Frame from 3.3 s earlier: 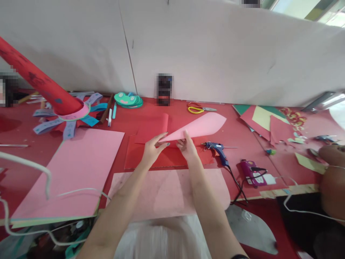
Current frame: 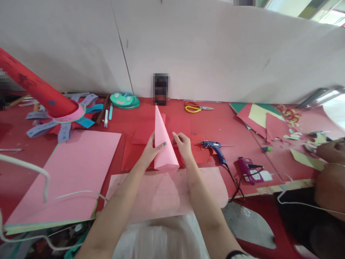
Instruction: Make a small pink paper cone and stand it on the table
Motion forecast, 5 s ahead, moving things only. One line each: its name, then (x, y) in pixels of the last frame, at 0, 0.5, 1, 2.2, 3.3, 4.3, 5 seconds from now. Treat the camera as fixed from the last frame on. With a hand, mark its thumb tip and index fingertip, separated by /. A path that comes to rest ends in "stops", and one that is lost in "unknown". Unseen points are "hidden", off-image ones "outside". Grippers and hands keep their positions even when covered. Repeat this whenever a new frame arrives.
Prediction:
pink paper cone: (163, 145) (163, 161) (165, 160) (169, 170) (163, 166) (154, 143) (157, 147)
left hand: (167, 142)/(160, 130) (164, 145)/(173, 149) (164, 145)/(174, 148) (174, 150)/(178, 151) (163, 138)/(173, 146) (146, 131)/(152, 129) (150, 132)/(156, 131)
right hand: (173, 133)/(175, 141) (182, 129)/(174, 131) (180, 131)/(173, 129) (188, 127)/(172, 131) (185, 127)/(176, 126) (172, 156)/(167, 147) (168, 150)/(171, 150)

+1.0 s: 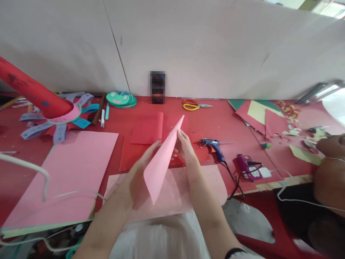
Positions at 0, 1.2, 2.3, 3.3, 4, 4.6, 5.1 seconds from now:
pink paper cone: (162, 160) (167, 169) (160, 165) (150, 143) (153, 146) stops
left hand: (161, 144)/(172, 147) (171, 149)/(176, 150) (160, 138)/(170, 145) (142, 130)/(150, 128) (147, 132)/(153, 130) (151, 132)/(156, 131) (151, 131)/(155, 131)
right hand: (177, 130)/(170, 128) (185, 125)/(170, 130) (183, 126)/(174, 125) (169, 156)/(165, 146) (165, 150)/(168, 149) (168, 148)/(167, 151) (171, 146)/(167, 151)

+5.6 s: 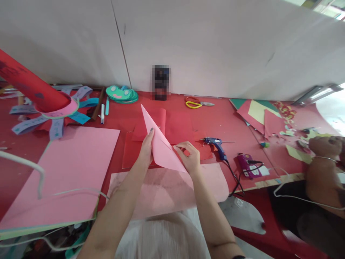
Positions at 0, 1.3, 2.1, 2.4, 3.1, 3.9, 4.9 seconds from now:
pink paper cone: (160, 145) hidden (185, 157) stops
right hand: (176, 146)/(174, 149) (201, 148)/(202, 150) (214, 156)/(208, 156) (198, 160)/(195, 154) (199, 155)/(198, 152) (216, 144)/(196, 142) (200, 154)/(190, 155)

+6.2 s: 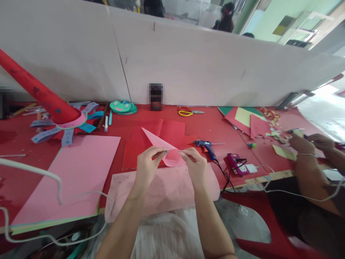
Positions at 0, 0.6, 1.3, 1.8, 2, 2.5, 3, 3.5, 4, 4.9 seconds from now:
left hand: (167, 151)/(169, 151) (169, 150)/(174, 151) (162, 146)/(166, 147) (164, 148)/(164, 147) (171, 153)/(172, 151) (176, 156)/(178, 157) (141, 139)/(142, 139) (146, 133)/(147, 141) (158, 140)/(158, 142) (165, 147)/(169, 149)
right hand: (179, 152)/(177, 153) (179, 150)/(179, 151) (199, 141)/(181, 140) (190, 142)/(183, 143) (196, 141)/(184, 133) (188, 142)/(178, 133) (192, 133)/(187, 134) (181, 130)/(177, 132) (165, 142)/(161, 140) (170, 136)/(163, 137)

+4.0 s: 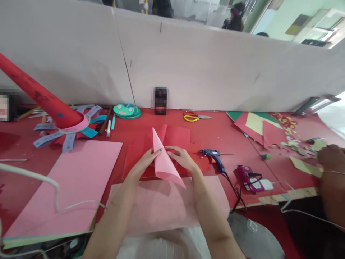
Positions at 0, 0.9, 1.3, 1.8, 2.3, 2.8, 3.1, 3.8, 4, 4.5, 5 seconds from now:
pink paper cone: (164, 160) (165, 175) (168, 178) (168, 176) (167, 176) (166, 176) (166, 177) (165, 175) (167, 173) stops
left hand: (162, 149)/(162, 150) (169, 158)/(173, 159) (171, 162)/(173, 161) (172, 162)/(173, 160) (171, 162)/(172, 160) (171, 163)/(173, 161) (170, 159)/(176, 163) (172, 160)/(173, 156) stops
right hand: (169, 152)/(165, 148) (175, 145)/(168, 145) (182, 143)/(176, 140) (181, 144)/(175, 141) (183, 143)/(177, 142) (182, 143)/(178, 143) (181, 144)/(178, 145) (180, 146)/(173, 143) stops

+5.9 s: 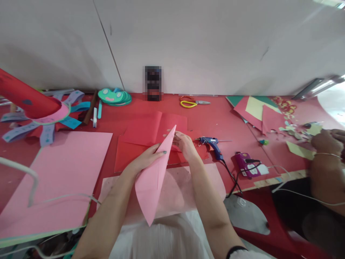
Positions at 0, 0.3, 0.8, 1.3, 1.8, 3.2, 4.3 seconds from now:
pink paper cone: (154, 177) (153, 176) (155, 172) (152, 158) (165, 156) (158, 166) (160, 158)
left hand: (167, 151)/(168, 146) (166, 148)/(171, 145) (166, 151)/(168, 143) (149, 134)/(161, 136) (154, 137)/(156, 131) (130, 130)/(129, 136) (136, 134)/(150, 132)
right hand: (176, 133)/(168, 131) (175, 134)/(170, 131) (181, 129)/(176, 129) (173, 133)/(165, 135) (162, 149)/(158, 139) (162, 166)/(149, 153) (163, 161)/(154, 152)

